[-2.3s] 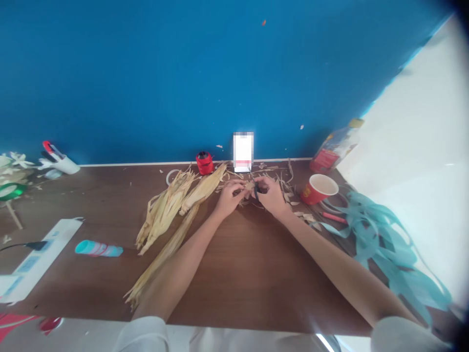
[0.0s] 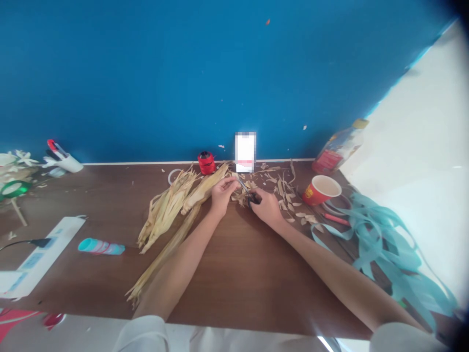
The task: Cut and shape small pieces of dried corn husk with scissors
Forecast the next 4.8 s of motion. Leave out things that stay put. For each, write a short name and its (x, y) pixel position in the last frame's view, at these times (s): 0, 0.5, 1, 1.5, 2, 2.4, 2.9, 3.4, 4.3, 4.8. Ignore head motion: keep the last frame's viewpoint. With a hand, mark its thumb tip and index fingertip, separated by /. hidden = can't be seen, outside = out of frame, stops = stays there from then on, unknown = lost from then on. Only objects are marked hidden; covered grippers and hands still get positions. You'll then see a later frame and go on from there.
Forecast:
black-handled scissors: (248, 193) (248, 193) (247, 194) (247, 194) (247, 194) (253, 191) (253, 191) (252, 190) (257, 190) (259, 191)
small corn husk piece: (237, 181) (237, 181) (236, 181) (235, 181) (233, 181) (235, 181) (245, 185) (246, 186) stops
left hand: (237, 183)/(235, 179) (237, 183)/(236, 179) (238, 184)/(236, 180) (238, 185)/(236, 182) (234, 183)/(234, 183) (238, 183)/(234, 180) (244, 186)/(244, 184) (247, 190)/(248, 188) (249, 192)/(248, 191) (248, 192)/(249, 191)
right hand: (252, 201)/(248, 194) (252, 201)/(248, 194) (254, 201)/(248, 194) (253, 202)/(247, 194) (254, 202)/(247, 195) (256, 198)/(251, 191) (251, 197)/(250, 184) (251, 199)/(250, 184) (254, 195)/(254, 182) (253, 195)/(255, 182)

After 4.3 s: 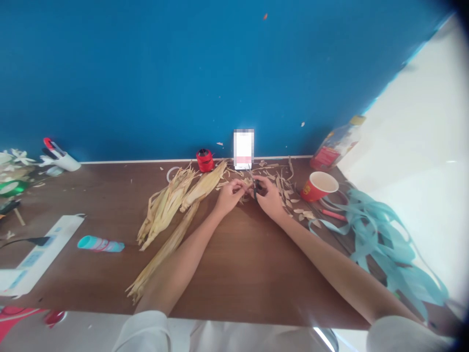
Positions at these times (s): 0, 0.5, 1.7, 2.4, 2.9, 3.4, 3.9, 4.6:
black-handled scissors: (256, 187) (257, 188) (246, 190) (245, 191) (245, 191) (245, 192) (246, 192) (258, 186)
small corn husk piece: (248, 184) (247, 184) (231, 176) (228, 176) (227, 176) (228, 175) (228, 175) (247, 183)
left hand: (247, 189)/(247, 188) (246, 189)/(247, 188) (236, 179)/(234, 181) (233, 178)/(230, 179) (233, 179)/(231, 179) (233, 179)/(231, 179) (233, 179)/(232, 179) (247, 191)/(245, 182)
right hand: (252, 192)/(252, 179) (252, 192)/(253, 179) (249, 199)/(245, 192) (249, 199)/(244, 193) (250, 199)/(245, 191) (251, 199)/(244, 192) (253, 199)/(245, 192) (252, 191)/(253, 179)

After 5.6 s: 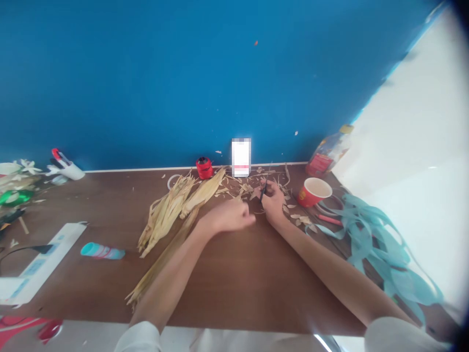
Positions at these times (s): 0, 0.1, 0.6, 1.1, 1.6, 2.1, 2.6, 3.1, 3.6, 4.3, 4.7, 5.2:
black-handled scissors: (263, 190) (261, 191) (261, 190) (261, 191) (263, 191) (264, 189) (255, 194) stops
small corn husk piece: (256, 192) (255, 192) (254, 192) (254, 193) (253, 192) (251, 190) (247, 192) (247, 194) (246, 193) (246, 193) (248, 191) (243, 189)
left hand: (258, 224)/(248, 226) (273, 297)/(256, 290) unknown
right hand: (257, 191)/(261, 182) (257, 191)/(261, 182) (256, 192)/(259, 182) (255, 192)/(258, 184) (257, 191)/(259, 185) (258, 190)/(261, 183) (251, 200)/(252, 188) (251, 201)/(251, 189) (252, 202)/(249, 190) (248, 201)/(249, 189) (250, 197)/(253, 185) (250, 198)/(249, 190)

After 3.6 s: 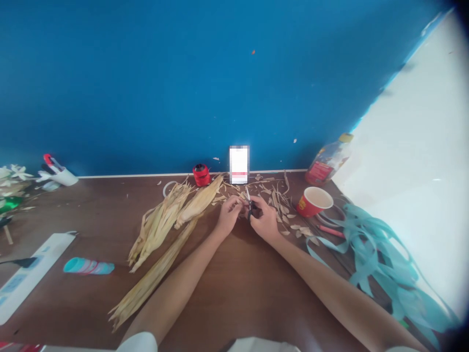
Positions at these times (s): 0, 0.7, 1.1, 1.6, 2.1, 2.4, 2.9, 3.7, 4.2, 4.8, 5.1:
small corn husk piece: (244, 202) (244, 202) (246, 200) (241, 198) (224, 193) (225, 194) (225, 193) (225, 193) (227, 193) (237, 197) (245, 199)
left hand: (241, 205)/(242, 210) (242, 204)/(242, 210) (245, 203)/(243, 206) (242, 199)/(242, 202) (230, 194)/(231, 198) (230, 194)/(230, 197) (231, 194)/(230, 196) (229, 194)/(230, 194) (230, 195)/(231, 194) (235, 196)/(234, 197) (244, 202)/(240, 201)
right hand: (250, 212)/(247, 199) (246, 211)/(247, 199) (248, 207)/(252, 194) (248, 208)/(247, 199) (246, 214)/(240, 208) (245, 214)/(239, 209) (247, 215)/(238, 207) (249, 215)/(241, 207) (251, 210)/(246, 202) (249, 206)/(249, 197) (252, 204)/(254, 193)

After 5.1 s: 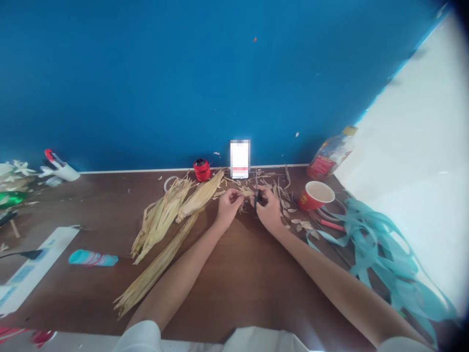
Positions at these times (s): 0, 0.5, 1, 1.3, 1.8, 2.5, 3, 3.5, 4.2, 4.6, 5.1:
black-handled scissors: (257, 195) (258, 195) (258, 195) (249, 199) (243, 200) (244, 200) (244, 200) (244, 200) (247, 200) (254, 197) (255, 196)
small corn husk piece: (246, 194) (248, 196) (245, 194) (232, 187) (228, 186) (228, 186) (228, 186) (229, 186) (232, 187) (245, 194) (246, 194)
left hand: (244, 196)/(241, 195) (251, 202)/(250, 205) (244, 195)/(246, 198) (234, 190)/(236, 195) (233, 190)/(234, 193) (233, 190)/(234, 192) (231, 191)/(233, 195) (234, 190)/(234, 193) (234, 192)/(235, 198) (246, 194)/(246, 201) (248, 197)/(247, 200)
right hand: (253, 198)/(255, 187) (255, 197)/(257, 186) (253, 199)/(254, 189) (248, 205)/(244, 197) (248, 209)/(241, 201) (250, 209)/(242, 199) (250, 208)/(243, 198) (248, 208)/(242, 200) (250, 206)/(244, 198) (251, 201)/(250, 190) (254, 201)/(252, 190)

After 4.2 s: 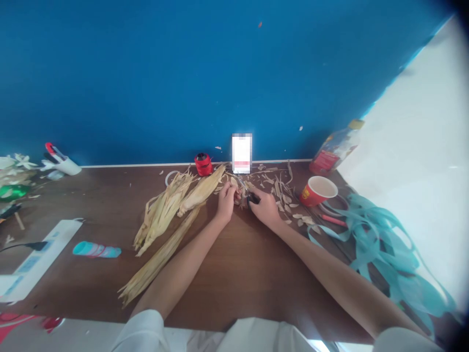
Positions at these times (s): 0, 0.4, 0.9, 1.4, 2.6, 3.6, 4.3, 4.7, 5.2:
small corn husk piece: (234, 182) (246, 189) (247, 189) (247, 188) (248, 188) (231, 182) stops
left hand: (235, 186)/(236, 192) (248, 189)/(247, 196) (249, 192)/(249, 195) (248, 192)/(247, 191) (250, 193)/(248, 194) (234, 183)/(233, 184) stops
right hand: (252, 201)/(246, 192) (252, 196)/(251, 185) (255, 196)/(253, 185) (253, 195)/(252, 185) (254, 196)/(252, 185) (249, 202)/(243, 194) stops

